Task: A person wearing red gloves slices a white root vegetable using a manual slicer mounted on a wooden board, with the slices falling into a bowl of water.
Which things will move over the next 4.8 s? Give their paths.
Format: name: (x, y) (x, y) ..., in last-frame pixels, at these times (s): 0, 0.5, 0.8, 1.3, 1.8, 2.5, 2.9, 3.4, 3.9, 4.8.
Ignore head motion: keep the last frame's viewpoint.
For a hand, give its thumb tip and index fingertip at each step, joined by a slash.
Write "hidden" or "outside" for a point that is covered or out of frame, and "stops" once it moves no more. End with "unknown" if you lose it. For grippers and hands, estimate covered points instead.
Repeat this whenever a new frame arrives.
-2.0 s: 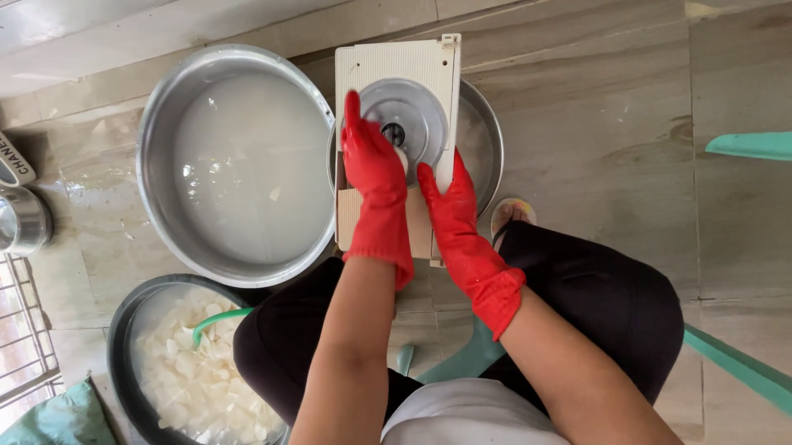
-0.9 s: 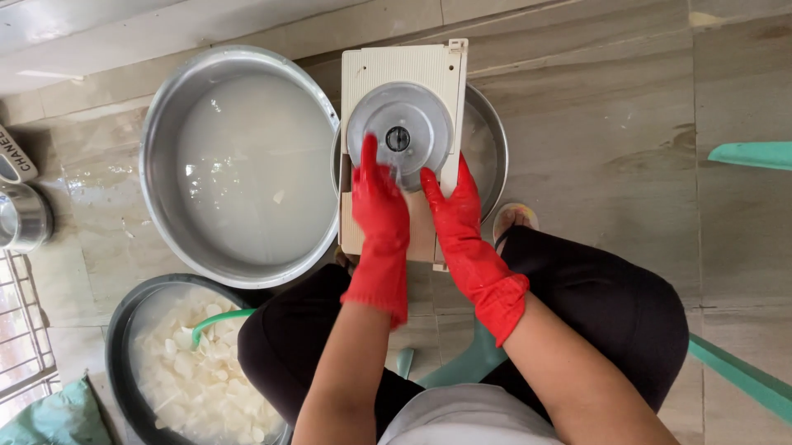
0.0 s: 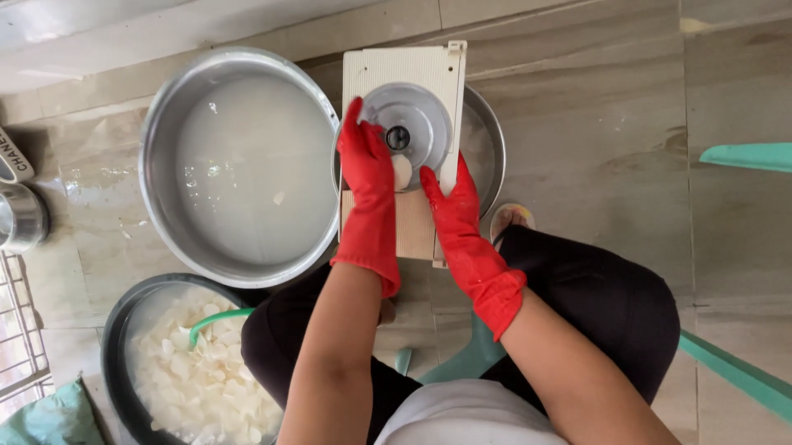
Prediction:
left hand: (367, 133)/(354, 103) (402, 152)/(386, 122) (405, 135)/(379, 102) (402, 127)/(375, 99) (404, 131)/(375, 105) (410, 175)/(379, 146) (407, 140)/(384, 110) (400, 128)/(373, 100) (405, 144)/(379, 113) (410, 152)/(384, 121)

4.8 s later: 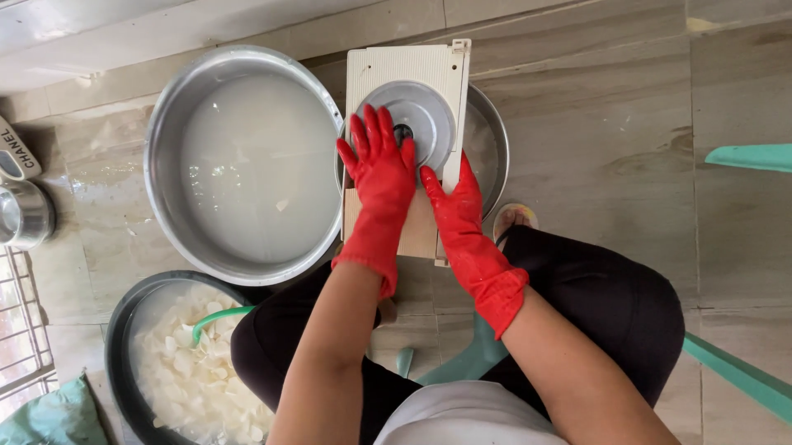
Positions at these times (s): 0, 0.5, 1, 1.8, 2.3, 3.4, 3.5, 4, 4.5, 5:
small white root vegetable stub: hidden hidden (405, 167) hidden hidden hidden hidden hidden (124, 174) (124, 174)
left hand: (413, 149)/(387, 118) (414, 145)/(388, 114) (399, 129)/(379, 102) (408, 141)/(381, 109) (406, 134)/(380, 103) (415, 254)/(412, 228) (409, 255)/(410, 235) (379, 217)/(380, 218) (251, 198)/(218, 202) (291, 189)/(271, 179)
right hand: (417, 165)/(453, 143) (418, 164)/(454, 142) (421, 167)/(458, 145) (419, 164)/(458, 143) (419, 164)/(458, 145) (422, 163)/(463, 144) (423, 161)/(463, 145) (424, 162)/(464, 150) (450, 172)/(468, 160) (450, 180)/(472, 168)

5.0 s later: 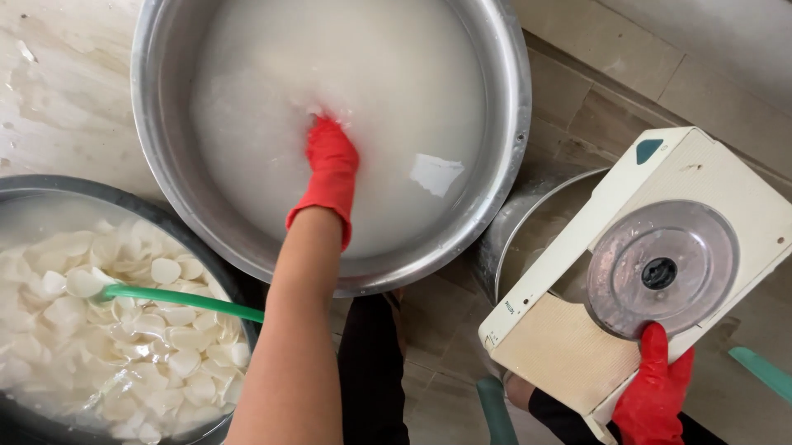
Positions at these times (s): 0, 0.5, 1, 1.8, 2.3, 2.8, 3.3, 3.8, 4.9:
long peeled white root vegetable: hidden (410, 175) (383, 217) (399, 233) (477, 203) (624, 293) (624, 301) (579, 334) (594, 305)
left hand: (340, 139)/(320, 112) (362, 218)/(358, 198) (374, 201)/(343, 178) (417, 241)/(383, 195) (492, 254)/(484, 191) (642, 345)/(655, 279) (641, 344)/(640, 288) (587, 362)/(587, 310) (597, 340)/(608, 289)
right hand: (652, 328)/(665, 315) (670, 324)/(685, 310) (677, 325)/(689, 309) (679, 310)/(721, 308) (664, 300)/(692, 296) (667, 270)/(687, 260) (652, 275)/(672, 259) (636, 280)/(653, 262) (640, 285)/(655, 267)

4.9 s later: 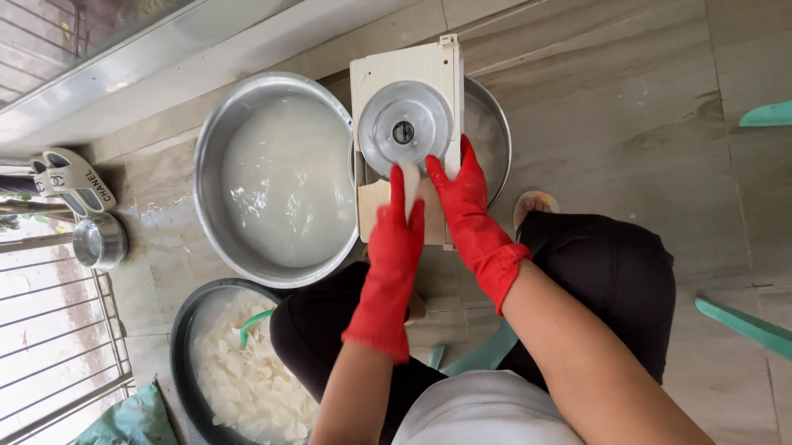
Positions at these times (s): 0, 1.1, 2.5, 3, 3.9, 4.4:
long peeled white root vegetable: (410, 185) (410, 163) (409, 191) (408, 175) (407, 174) (406, 158)
left hand: (420, 204)/(393, 170) (419, 180)/(392, 151) (420, 211)/(397, 180) (420, 191)/(396, 161) (419, 191)/(395, 160) (421, 178)/(395, 147)

